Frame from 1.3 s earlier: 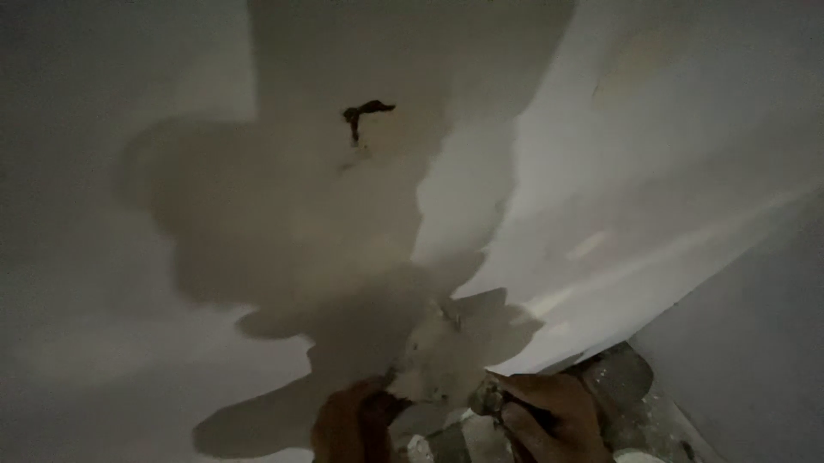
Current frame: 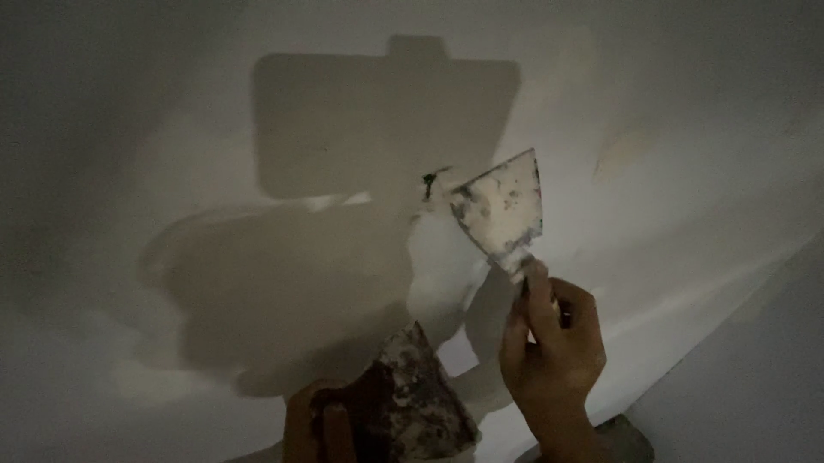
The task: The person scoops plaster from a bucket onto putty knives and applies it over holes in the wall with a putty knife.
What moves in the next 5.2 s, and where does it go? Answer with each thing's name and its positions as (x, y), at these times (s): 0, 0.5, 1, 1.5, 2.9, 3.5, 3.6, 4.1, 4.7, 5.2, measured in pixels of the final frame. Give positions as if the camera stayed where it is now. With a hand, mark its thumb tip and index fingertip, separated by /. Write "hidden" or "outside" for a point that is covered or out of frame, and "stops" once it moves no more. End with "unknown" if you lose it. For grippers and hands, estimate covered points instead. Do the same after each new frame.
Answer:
plaster-coated putty knife with black and yellow handle: (505, 221) (501, 226) (496, 222) (508, 228) (462, 343) (491, 355) (482, 367) (491, 387) (488, 397) (539, 386)
dark reddish-brown wide scraper: (402, 403) (408, 400) (401, 398) (401, 390) (389, 391) (409, 426) (416, 428) (425, 435) (415, 439) (389, 398)
left hand: (331, 392)/(331, 377) (338, 386)/(345, 375) (332, 386)/(338, 372) (330, 375)/(337, 362) (320, 360)/(333, 354) (355, 374)/(369, 368) (360, 382)/(372, 379) (376, 386)/(392, 390) (361, 391)/(376, 383) (316, 381)/(318, 366)
right hand: (525, 293)/(536, 260) (511, 309)/(524, 269) (498, 305)/(516, 267) (509, 311)/(525, 273) (502, 376)/(491, 347) (534, 395)/(520, 359) (533, 401)/(515, 366) (534, 423)/(521, 389) (531, 414)/(514, 387) (583, 451)/(565, 430)

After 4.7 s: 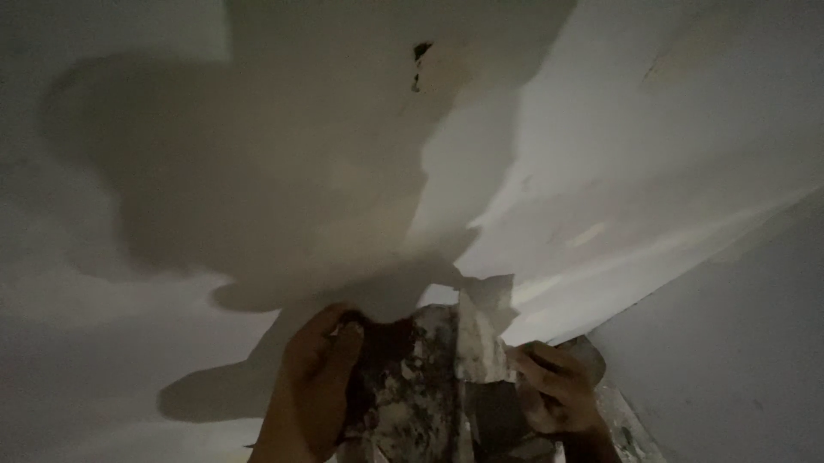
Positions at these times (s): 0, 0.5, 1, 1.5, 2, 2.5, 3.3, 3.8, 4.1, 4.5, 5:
plaster-coated putty knife with black and yellow handle: (484, 350) (534, 344) (450, 346) (442, 335) (484, 322) (457, 167) (457, 148) (463, 148) (464, 170) (460, 178) (481, 173)
dark reddish-brown wide scraper: (403, 383) (381, 338) (393, 306) (383, 311) (384, 312) (333, 340) (339, 350) stops
left hand: (351, 325)/(368, 318) (302, 309)/(306, 291) (334, 319)/(335, 300) (349, 308)/(348, 292) (330, 305)/(338, 296) (240, 328)/(249, 316) (241, 333)/(249, 319) (240, 329)/(250, 315) (242, 328)/(253, 315) (248, 327)/(260, 315) (246, 340)/(260, 328)
right hand: (525, 373)/(515, 345) (566, 413)/(552, 390) (502, 411)/(485, 387) (505, 410)/(499, 376) (519, 383)/(518, 349) (461, 266)/(491, 234) (465, 247)/(481, 215) (470, 256)/(491, 223) (470, 267)/(494, 239) (467, 281)/(490, 247) (480, 280)/(504, 259)

